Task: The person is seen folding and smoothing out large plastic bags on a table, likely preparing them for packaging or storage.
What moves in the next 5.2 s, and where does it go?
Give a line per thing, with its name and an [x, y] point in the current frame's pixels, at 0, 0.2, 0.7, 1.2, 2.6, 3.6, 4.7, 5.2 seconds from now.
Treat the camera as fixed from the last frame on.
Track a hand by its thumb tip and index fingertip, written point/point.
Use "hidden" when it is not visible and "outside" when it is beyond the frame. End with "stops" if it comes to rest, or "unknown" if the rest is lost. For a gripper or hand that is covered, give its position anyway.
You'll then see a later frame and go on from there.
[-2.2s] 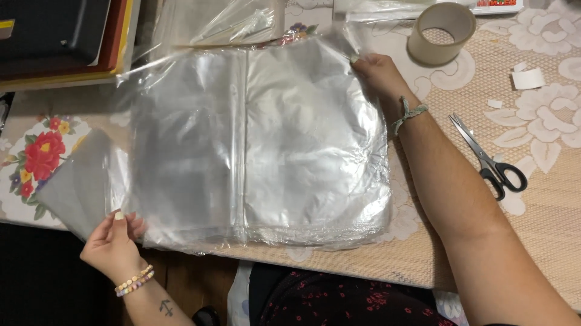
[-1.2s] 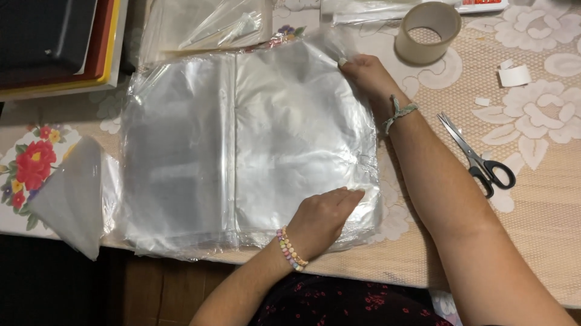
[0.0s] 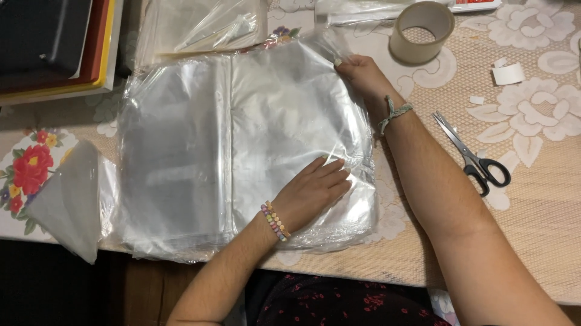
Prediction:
clear plastic bag: [300, 145] [300, 147] [301, 146] [295, 142] [172, 159] [172, 159] hidden hidden
clear plastic bag: hidden hidden hidden hidden [299, 143] [282, 143] [174, 159] [174, 159]
left hand: [332, 195]/[349, 184] [335, 192]/[342, 190] [342, 190]/[352, 185] [318, 168]/[314, 171] [346, 230]/[349, 188] [276, 180]/[274, 183] [105, 199]/[98, 191] [342, 214]/[359, 200]

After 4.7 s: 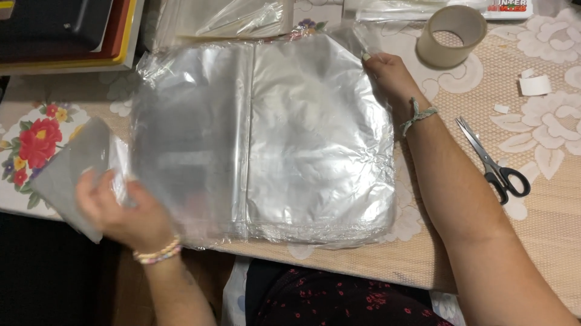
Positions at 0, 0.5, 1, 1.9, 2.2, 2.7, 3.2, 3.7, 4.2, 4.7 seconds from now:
clear plastic bag: [320, 140] [320, 139] [314, 134] [174, 136] [192, 138] [192, 138] [192, 138] [192, 138] [192, 138] hidden
clear plastic bag: hidden hidden hidden [324, 138] [324, 138] [324, 138] [324, 138] [323, 138] [308, 136] [199, 131]
left hand: [119, 176]/[113, 168] [357, 211]/[375, 199] [344, 178]/[342, 178] [111, 206]/[117, 195] [192, 160]/[182, 139] [363, 47]/[362, 45] [359, 227]/[378, 165] [339, 203]/[359, 179] [326, 173]/[329, 164] [160, 165]/[163, 159]
right hand: [364, 58]/[373, 70] [364, 61]/[369, 70] [362, 58]/[377, 69] [359, 54]/[371, 68] [367, 54]/[375, 69] [368, 56]/[366, 63] [368, 54]/[374, 67] [369, 54]/[376, 65] [367, 54]/[378, 68] [351, 69]/[357, 63]

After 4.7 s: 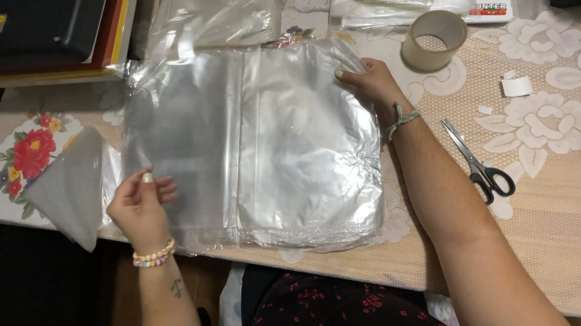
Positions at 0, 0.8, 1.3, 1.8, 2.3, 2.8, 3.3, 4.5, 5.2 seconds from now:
clear plastic bag: [189, 140] [179, 151] [179, 151] [179, 151] hidden hidden hidden hidden hidden
clear plastic bag: [312, 145] [312, 145] [306, 143] [289, 141] [185, 143] [198, 127] [198, 127] [198, 127] hidden
clear plastic bag: hidden hidden hidden hidden [309, 146] [309, 146] [306, 137] [295, 126] [174, 144]
left hand: [150, 175]/[153, 169] [354, 236]/[358, 200] [332, 204]/[331, 187] [291, 191]/[286, 190] [130, 193]/[123, 194] [218, 191]/[213, 204] [342, 221]/[362, 211] [279, 173]/[273, 176] [128, 196]/[121, 194]
right hand: [336, 77]/[342, 71] [345, 68]/[352, 76] [345, 63]/[353, 76] [347, 67]/[355, 77] [343, 59]/[357, 75] [349, 68]/[353, 76] [342, 68]/[338, 80] [348, 58]/[349, 79] [343, 76]/[345, 75]

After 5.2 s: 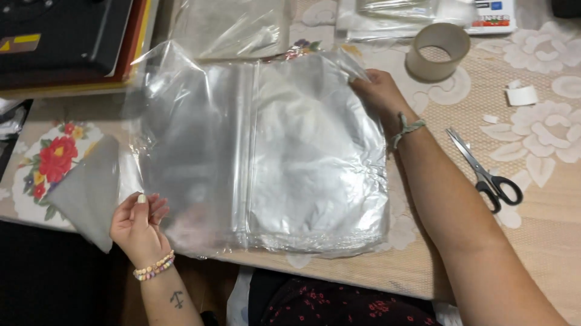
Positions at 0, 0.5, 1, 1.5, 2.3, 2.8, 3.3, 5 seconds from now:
clear plastic bag: [320, 154] [320, 154] [320, 154] [316, 151] [300, 147] [184, 143] [195, 150] hidden
left hand: [142, 198]/[136, 196] [110, 223]/[84, 213] [298, 187]/[258, 161] [350, 238]/[352, 211] [296, 188]/[296, 179] [156, 206]/[156, 201] [214, 185]/[198, 171] unknown
right hand: [349, 84]/[351, 83] [354, 79]/[355, 83] [353, 75]/[359, 85] [355, 75]/[353, 82] [361, 70]/[362, 83] [349, 80]/[353, 83] [357, 72]/[354, 81] [349, 73]/[350, 86]

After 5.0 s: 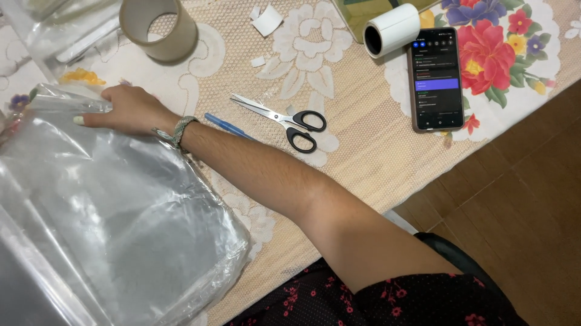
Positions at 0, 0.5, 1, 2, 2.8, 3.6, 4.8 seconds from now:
clear plastic bag: [127, 213] [127, 213] [127, 213] [89, 229] outside outside outside
right hand: [74, 120]/[107, 121] [93, 110]/[104, 101] [101, 112]/[112, 119] [43, 101]/[86, 120] [95, 128]/[93, 115] [83, 112]/[95, 119] [100, 106]/[108, 115]

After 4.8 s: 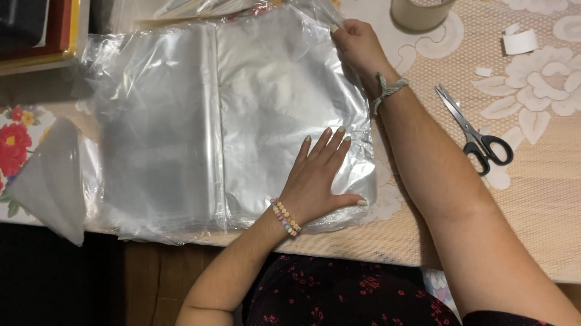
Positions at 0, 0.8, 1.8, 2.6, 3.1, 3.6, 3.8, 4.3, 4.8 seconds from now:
clear plastic bag: [292, 118] [220, 117] [149, 132] [149, 132] [149, 132] hidden hidden hidden hidden
clear plastic bag: hidden hidden [305, 126] [302, 124] [264, 118] [166, 137] [168, 137] [150, 133] [161, 135]
left hand: [363, 202]/[350, 139] [205, 133]/[199, 113] [313, 29]/outside [290, 10]/[296, 12] [221, 27]/[226, 17] [86, 41]/[81, 17] [71, 35]/[81, 22] [223, 77]/[207, 55] [179, 94]/[173, 75]
right hand: [334, 32]/[339, 42] [321, 15]/[350, 37] [337, 23]/[332, 35] [330, 18]/[326, 34] [328, 34]/[328, 33] [334, 31]/[335, 35] stops

